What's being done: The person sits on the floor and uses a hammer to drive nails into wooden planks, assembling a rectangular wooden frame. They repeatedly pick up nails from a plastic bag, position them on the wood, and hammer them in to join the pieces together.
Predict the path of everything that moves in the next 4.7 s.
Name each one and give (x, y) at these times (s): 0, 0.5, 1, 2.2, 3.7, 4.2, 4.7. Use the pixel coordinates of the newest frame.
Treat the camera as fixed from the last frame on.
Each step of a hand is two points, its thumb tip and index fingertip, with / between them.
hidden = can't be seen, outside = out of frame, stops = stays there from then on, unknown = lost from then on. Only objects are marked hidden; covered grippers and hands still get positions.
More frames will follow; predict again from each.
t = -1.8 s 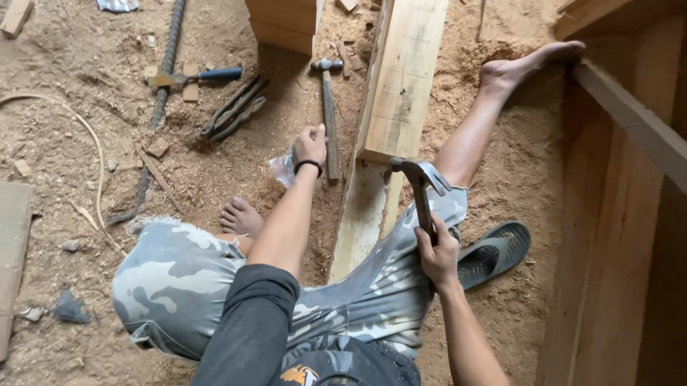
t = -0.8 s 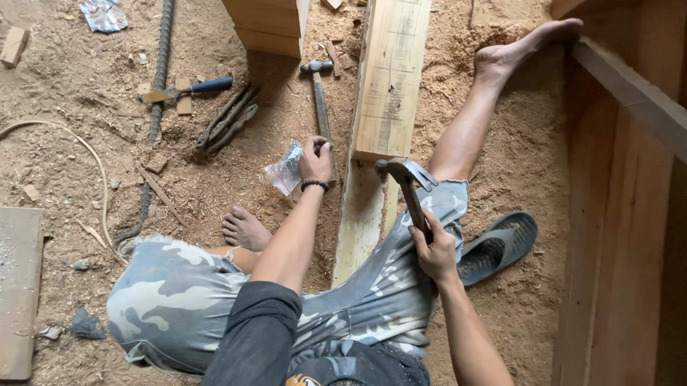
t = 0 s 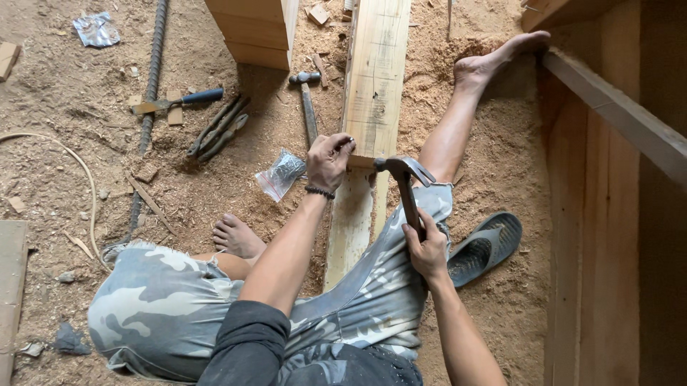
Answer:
claw hammer with wooden handle: (407, 196) (412, 167) (413, 148) (394, 167) (418, 176) (432, 172) (407, 168)
wooden box frame with dark markings: (376, 75) (376, 75) (376, 75) (370, 54) (367, 74) (368, 73) (370, 51)
left hand: (355, 145)/(352, 142) (356, 151)/(356, 148) (360, 153)/(360, 152) (369, 121)/(367, 121) (358, 114)/(359, 123) (360, 112)/(360, 119) (379, 115)/(360, 125)
right hand: (407, 232)/(416, 215) (414, 212)/(426, 183) (423, 201)/(431, 171) (414, 202)/(407, 180) (416, 210)/(415, 194) (422, 190)/(435, 174) (404, 167)/(402, 164)

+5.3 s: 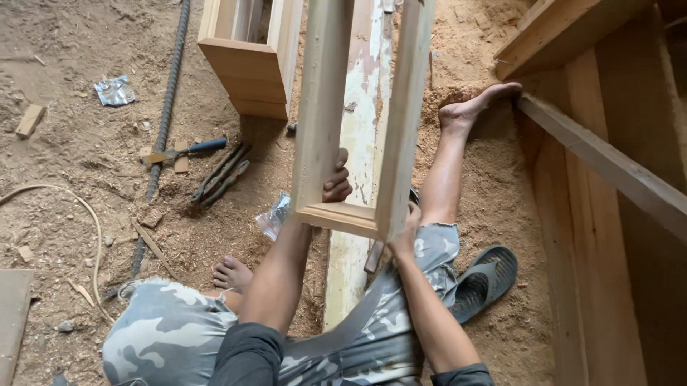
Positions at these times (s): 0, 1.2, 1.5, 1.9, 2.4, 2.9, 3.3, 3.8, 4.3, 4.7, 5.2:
claw hammer with wooden handle: (384, 238) (391, 212) (391, 212) (391, 212) (391, 212) (391, 212) (391, 212) (391, 212) (391, 212) (388, 228) (395, 215)
wooden box frame with dark markings: (360, 96) (317, 31) (161, 64) (104, 152) (95, 147) (111, 152) stops
plain wooden box frame: (252, 24) (252, 24) (252, 24) (252, 24) (252, 24) outside (264, 31) (336, 111) (370, 137) (361, 135) (361, 135)
left hand: (321, 148)/(342, 168) (270, 52)/(241, 26) (139, 111)/(124, 103) (148, 191)/(144, 200) (127, 155)/(97, 162) (247, 29)/(251, 71) (289, 92)/(277, 114) (324, 179)/(310, 191) (337, 207)/(347, 230) (299, 244)/(303, 247) (306, 255)/(305, 258)
right hand: (381, 221)/(403, 203) (363, 105)/(352, 115) (223, 127)/(228, 99) (209, 187)/(229, 158) (221, 188)/(233, 169) (280, 107)/(293, 96) (325, 111)/(321, 118) (366, 145)/(348, 159) (381, 175)/(383, 186) (399, 174)/(397, 184) (386, 220)/(390, 221)

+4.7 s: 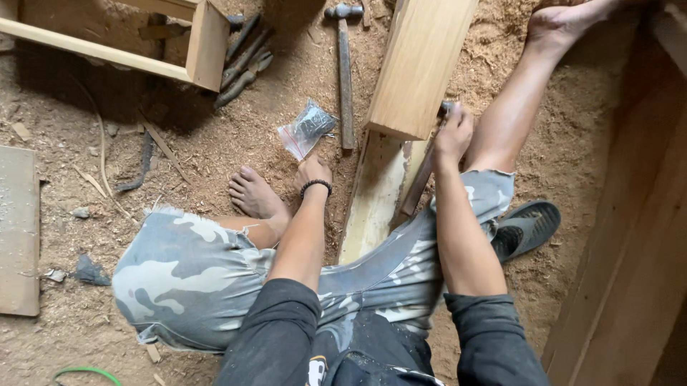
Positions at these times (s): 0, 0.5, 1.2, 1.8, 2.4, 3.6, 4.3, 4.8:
claw hammer with wooden handle: (426, 166) (435, 151) (430, 138) (443, 144) (421, 147) stops
clear plastic bag of nails: (307, 129) (307, 129) (307, 129) (307, 129) (307, 129) (304, 122) (297, 112) (297, 112)
small steel nail: hidden hidden (362, 83) (394, 95) (331, 93) (308, 83) stops
left hand: (320, 167)/(324, 170) (326, 180)/(325, 182) (369, 86)/(368, 81) (392, 105)/(395, 99) (334, 95)/(332, 93) (321, 140)/(319, 144) (311, 150)/(318, 147) (325, 144)/(324, 146)
right hand: (460, 104)/(450, 116) (424, 156)/(429, 158) (416, 157)/(416, 162) (424, 175)/(431, 170) (403, 176)/(416, 172) (401, 170)/(410, 164) stops

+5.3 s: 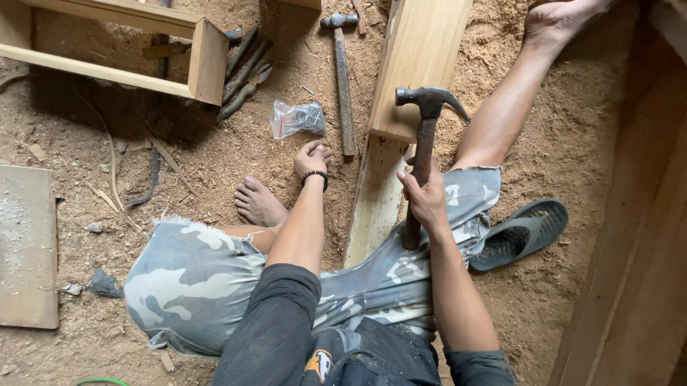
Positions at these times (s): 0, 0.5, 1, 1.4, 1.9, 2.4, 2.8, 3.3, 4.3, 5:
claw hammer with wooden handle: (424, 148) (423, 147) (423, 147) (436, 136) (475, 168) (466, 179) (477, 170) (479, 166) (502, 158) (472, 161)
plain wooden box frame: (422, 56) (422, 56) (422, 56) (422, 56) (422, 56) (422, 56) (422, 56) (422, 56) (422, 56) (424, 38)
small steel nail: hidden hidden hidden (363, 122) (429, 107) (437, 119) (437, 118) (440, 119) (443, 122) hidden
left hand: (323, 148)/(320, 142) (331, 147)/(326, 151) (327, 148)/(327, 139) (367, 131)/(367, 121) (433, 113)/(435, 108) (437, 125)/(437, 125) (435, 125)/(438, 125) (441, 127)/(440, 127) (444, 128)/(439, 126) (417, 103)/(396, 112)
right hand: (399, 175)/(407, 168) (399, 174)/(407, 169) (400, 176)/(407, 169) (405, 169)/(413, 150) (441, 200)/(452, 183) (446, 203)/(448, 195) (460, 197)/(460, 189) (468, 203)/(486, 170) (493, 207)/(515, 171) (468, 206)/(485, 170)

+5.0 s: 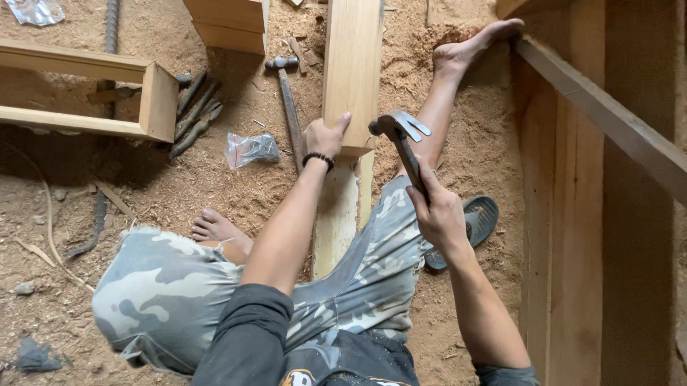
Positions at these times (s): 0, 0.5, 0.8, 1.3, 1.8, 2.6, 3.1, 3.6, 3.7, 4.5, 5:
claw hammer with wooden handle: (406, 155) (471, 139) (438, 133) (465, 135) (445, 140) (405, 161) (415, 183) (405, 193) stops
plain wooden box frame: (353, 66) (353, 71) (354, 60) (351, 59) (352, 53) (351, 55) (355, 60) (319, 90) (314, 94) (321, 97) (350, 69)
left hand: (355, 118)/(340, 130) (355, 121)/(334, 134) (354, 122)/(335, 135) (354, 120)/(336, 133) (354, 123)/(337, 135) (357, 122)/(340, 135) (367, 104)/(338, 121) (278, 126)/(297, 158) (275, 128)/(293, 161) (279, 134)/(297, 147) (351, 112)/(337, 126)
right hand: (410, 194)/(417, 161) (458, 187)/(489, 153) (445, 186)/(453, 145) (458, 187)/(474, 151) (446, 191)/(455, 158) (411, 194)/(412, 168) (405, 204)/(413, 189) (403, 211)/(406, 190) stops

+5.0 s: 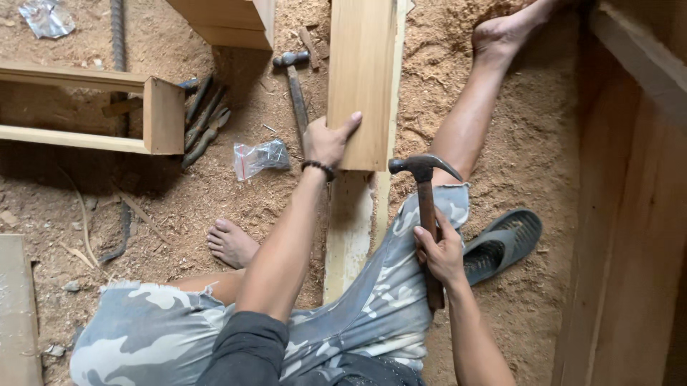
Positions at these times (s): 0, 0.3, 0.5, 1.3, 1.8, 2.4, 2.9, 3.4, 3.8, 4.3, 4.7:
claw hammer with wooden handle: (426, 211) (432, 206) (419, 186) (405, 172) (411, 171) (406, 185) (411, 194) (393, 188) (403, 178) (423, 188) (591, 294)
plain wooden box frame: (362, 73) (364, 63) (364, 63) (364, 63) (364, 63) (364, 63) (364, 63) (364, 63) (364, 63) (364, 63) (361, 45)
small steel nail: hidden hidden hidden (382, 169) (388, 180) (329, 148) (347, 149) (353, 151) (353, 151) hidden hidden
left hand: (362, 124)/(348, 138) (338, 110)/(330, 112) (328, 150)/(336, 143) (380, 171)/(393, 157) (389, 190)/(387, 180) (327, 155)/(328, 145) (349, 156)/(347, 151) (355, 158)/(354, 157) (355, 157)/(354, 157) (328, 109)/(337, 115) (364, 116)/(360, 125)
right hand: (419, 234)/(427, 210) (412, 233)/(427, 209) (394, 211)/(417, 187) (391, 196)/(403, 184) (400, 192)/(413, 178) (392, 205)/(400, 195) (400, 214)/(410, 199) (392, 225)/(398, 195) (406, 227)/(407, 199) (417, 238)/(428, 206) (503, 316)/(562, 266)

